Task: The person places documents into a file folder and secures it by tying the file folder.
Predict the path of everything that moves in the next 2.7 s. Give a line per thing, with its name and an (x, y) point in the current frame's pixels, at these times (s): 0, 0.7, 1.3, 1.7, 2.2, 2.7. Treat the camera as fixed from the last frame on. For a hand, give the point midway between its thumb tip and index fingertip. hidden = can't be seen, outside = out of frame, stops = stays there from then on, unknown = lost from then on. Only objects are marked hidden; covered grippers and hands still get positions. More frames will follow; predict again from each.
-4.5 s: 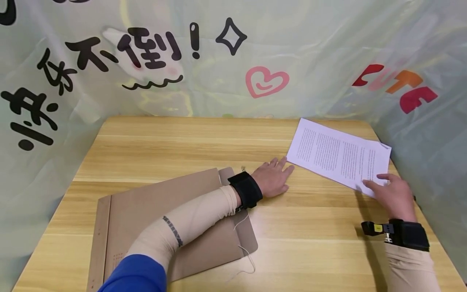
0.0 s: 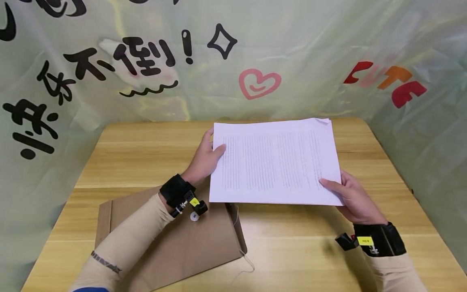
stack of white printed documents: (275, 162) (261, 177) (259, 186) (267, 182) (272, 180) (277, 183)
brown string-tie file folder: (171, 239) (171, 239) (171, 239) (171, 239) (169, 230) (170, 230)
left hand: (229, 135) (217, 150) (211, 169) (219, 181) (236, 205) (235, 208)
right hand: (329, 175) (312, 177) (309, 181) (318, 179) (325, 179) (330, 180)

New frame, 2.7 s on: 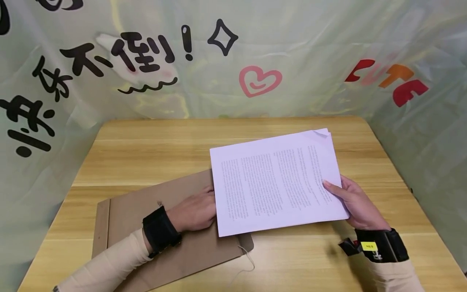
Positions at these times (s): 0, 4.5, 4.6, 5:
stack of white printed documents: (277, 182) hidden (287, 192) (282, 194)
left hand: (236, 207) (231, 213) stops

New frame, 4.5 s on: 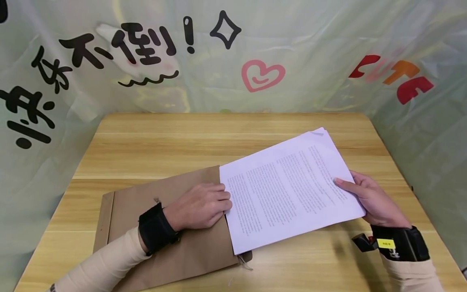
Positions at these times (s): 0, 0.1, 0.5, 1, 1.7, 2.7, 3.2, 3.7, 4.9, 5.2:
stack of white printed documents: hidden (288, 189) (283, 190) (273, 193) (264, 195) (249, 198) (240, 199) (233, 200) (218, 206) (216, 207)
brown string-tie file folder: (168, 230) (168, 230) (170, 231) (172, 228) (172, 226) (175, 222) (176, 221) (177, 220) (182, 219) (183, 219)
left hand: (231, 209) (232, 210) (232, 211) (234, 208) (235, 202) (236, 194) (237, 193) (238, 194) (245, 195) (245, 195)

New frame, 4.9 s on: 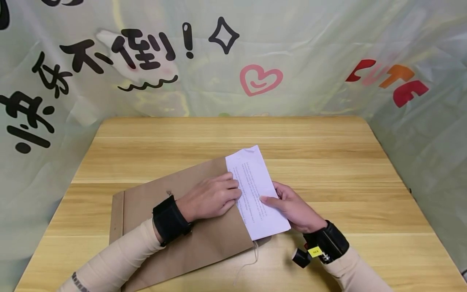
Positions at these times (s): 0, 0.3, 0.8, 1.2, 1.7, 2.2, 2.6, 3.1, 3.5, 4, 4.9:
stack of white printed documents: (217, 209) (215, 210) (211, 212) (208, 214) (205, 215) (202, 216) (200, 218) (195, 222) (193, 222) hidden hidden
left hand: (244, 198) (244, 198) (245, 197) (246, 197) (246, 197) (248, 197) (249, 198) (252, 199) (252, 200) (253, 203) (251, 192)
right hand: (266, 193) (264, 194) (259, 195) (258, 197) (254, 198) (252, 198) (249, 203) (244, 206) (241, 212) (239, 215) (270, 197)

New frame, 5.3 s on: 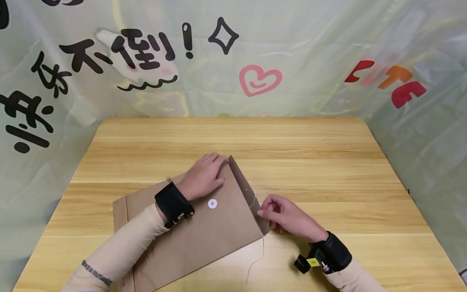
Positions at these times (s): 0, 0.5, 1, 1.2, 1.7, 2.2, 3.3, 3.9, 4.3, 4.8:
brown string-tie file folder: (187, 224) (188, 226) (195, 227) (200, 225) (210, 219) (220, 214) (240, 216) (240, 218) (240, 221) (240, 224)
left hand: (234, 168) (230, 168) (226, 160) (224, 156) (215, 148) (212, 140) (212, 146) (215, 153) (221, 160) (222, 155)
right hand: (269, 214) (268, 224) (271, 208) (275, 201) (280, 183) (289, 167) (296, 150) (293, 156) (286, 161) (286, 160)

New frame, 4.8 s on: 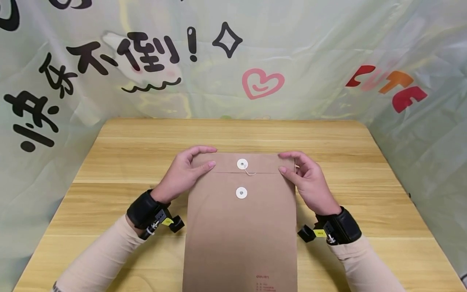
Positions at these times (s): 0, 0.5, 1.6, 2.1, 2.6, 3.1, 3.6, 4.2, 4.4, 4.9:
brown string-tie file folder: (242, 225) (238, 214) (228, 204) (234, 207) (241, 208) (249, 211) (251, 207) stops
left hand: (225, 156) (217, 150) (196, 149) (191, 166) (190, 188) (196, 209) (204, 225) (208, 222) (211, 217) (213, 217)
right hand: (288, 162) (286, 180) (293, 231) (297, 215) (302, 188) (296, 174) (288, 164) (268, 169) (251, 174) (216, 188)

